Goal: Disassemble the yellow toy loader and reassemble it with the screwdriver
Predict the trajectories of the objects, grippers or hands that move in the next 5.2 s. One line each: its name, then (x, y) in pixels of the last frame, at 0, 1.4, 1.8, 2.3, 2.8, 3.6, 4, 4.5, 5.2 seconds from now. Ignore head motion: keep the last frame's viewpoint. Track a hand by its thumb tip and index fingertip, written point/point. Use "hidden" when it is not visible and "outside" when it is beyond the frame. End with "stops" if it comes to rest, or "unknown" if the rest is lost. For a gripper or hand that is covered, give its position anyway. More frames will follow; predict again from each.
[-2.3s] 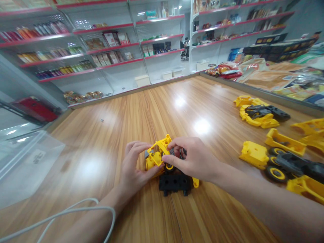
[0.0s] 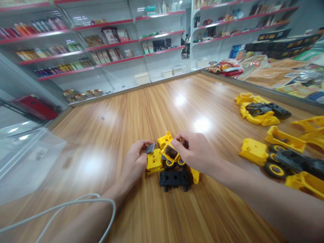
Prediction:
yellow toy cab frame: (170, 153) (170, 153) (170, 153) (168, 154) (169, 157) (160, 149) (139, 139) (136, 142) (136, 142)
small gray ribbed toy part: (150, 148) (150, 141) (152, 143) (154, 143) (150, 144) stops
black toy chassis: (175, 179) (175, 179) (175, 179) (175, 179) (175, 179) (175, 179) (174, 181) (169, 167) (163, 200)
small black screwdriver: (185, 144) (185, 142) (186, 140) (182, 147) (192, 134) (189, 139) hidden hidden (187, 146)
left hand: (147, 156)/(153, 146) (146, 146)/(148, 139) (149, 147)/(152, 143) (150, 148)/(152, 144) (137, 148)/(139, 144) (155, 157)/(158, 155) (138, 142)/(137, 140) (140, 150)/(135, 145) (156, 177)/(168, 172)
right hand: (175, 141)/(176, 146) (175, 140)/(177, 147) (178, 138)/(179, 144) (171, 149)/(176, 154) (180, 133)/(184, 143) (177, 139)/(181, 145) (174, 189)/(175, 174) (170, 175)/(176, 167) (175, 147)/(176, 150)

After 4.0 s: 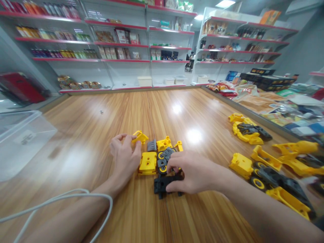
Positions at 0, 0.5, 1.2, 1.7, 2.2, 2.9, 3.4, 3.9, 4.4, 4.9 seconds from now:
black toy chassis: (169, 184) (165, 170) (156, 202) (175, 195) (174, 192) (156, 198) (156, 197) (154, 197) (154, 198) (153, 195)
black and yellow toy wheel: (178, 166) (178, 166) (178, 166) (177, 167) (178, 167) (167, 171) (166, 175) (168, 176) (166, 179) (162, 175)
small black screwdriver: hidden hidden (186, 151) hidden hidden (184, 164) (183, 168) (183, 168) (182, 163) (181, 158)
left hand: (139, 141)/(137, 139) (142, 149)/(139, 143) (157, 176)/(166, 173) (168, 188)/(177, 177) (167, 197)/(179, 177) (160, 169)/(169, 178) (161, 168)/(169, 171) (160, 167)/(168, 173) (160, 169)/(168, 174) (159, 170)/(168, 174)
right hand: (170, 190)/(172, 177) (168, 177)/(175, 170) (176, 151)/(176, 154) (181, 173)/(181, 165) (182, 171)/(181, 167) (171, 182)/(168, 166) (173, 185)/(166, 169) (176, 185)/(167, 170) (175, 187)/(164, 173) (178, 167)/(169, 165)

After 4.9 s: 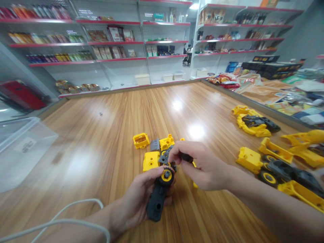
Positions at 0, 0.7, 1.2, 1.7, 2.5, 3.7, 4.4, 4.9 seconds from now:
black toy chassis: (158, 196) (160, 196) (158, 188) (158, 181) stops
black and yellow toy wheel: (167, 175) (168, 176) (166, 167) (165, 165) (165, 168) stops
small black screwdriver: (185, 157) (176, 159) (181, 157) (180, 162) (181, 165) stops
left hand: (163, 170)/(172, 174) (163, 169)/(174, 174) (162, 171)/(168, 160) (165, 174)/(162, 159) (163, 177)/(162, 161) stops
right hand: (183, 167)/(173, 166) (173, 167)/(165, 161) (179, 164)/(174, 160) (174, 166)/(170, 163) (175, 170)/(172, 167) (173, 169)/(172, 170) (175, 172)/(174, 172) (175, 172)/(172, 170)

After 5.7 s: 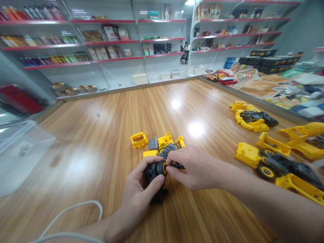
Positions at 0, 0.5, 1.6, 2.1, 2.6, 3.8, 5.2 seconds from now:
black toy chassis: (156, 182) (156, 183) (154, 184) (154, 184) (153, 184) (154, 183) (166, 177)
black and yellow toy wheel: (162, 168) (162, 168) (161, 169) (161, 169) (161, 169) (163, 166) (154, 164)
left hand: (162, 177)/(160, 161) (162, 176)/(160, 161) (162, 175)/(159, 162) (162, 177)/(159, 162) (163, 178)/(159, 162) (159, 173)/(156, 162) (149, 169)/(159, 163)

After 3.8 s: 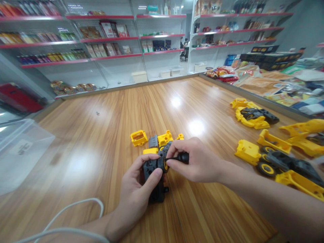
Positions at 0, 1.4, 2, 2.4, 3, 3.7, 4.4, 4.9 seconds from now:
black toy chassis: (154, 180) (167, 174) (145, 176) (148, 175) (144, 178) (141, 182) (136, 183) (136, 183)
black and yellow toy wheel: (163, 163) (154, 162) hidden hidden hidden hidden hidden hidden
black and yellow toy wheel: hidden hidden (168, 164) (169, 165) (165, 165) (155, 181) stops
small black screwdriver: (181, 158) hidden hidden hidden (176, 163) (173, 175) (174, 174) (173, 176)
left hand: (159, 170)/(156, 159) (149, 166)/(159, 160) (141, 185)/(149, 176) (149, 183)/(155, 171) (147, 186)/(151, 173) (149, 184)/(153, 167) (152, 188)/(149, 175) (153, 188)/(149, 174)

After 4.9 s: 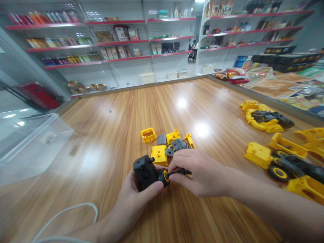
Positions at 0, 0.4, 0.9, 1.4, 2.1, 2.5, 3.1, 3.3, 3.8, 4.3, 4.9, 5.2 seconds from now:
left hand: (163, 180)/(159, 168) (163, 180)/(159, 168) (164, 181)/(160, 169) (164, 181)/(160, 169) (164, 183)/(161, 170) (165, 182)/(161, 170) (165, 182)/(161, 170) (164, 182)/(160, 170) (164, 183)/(160, 169) (158, 177)/(155, 169) (156, 173)/(155, 170) (156, 174)/(156, 170)

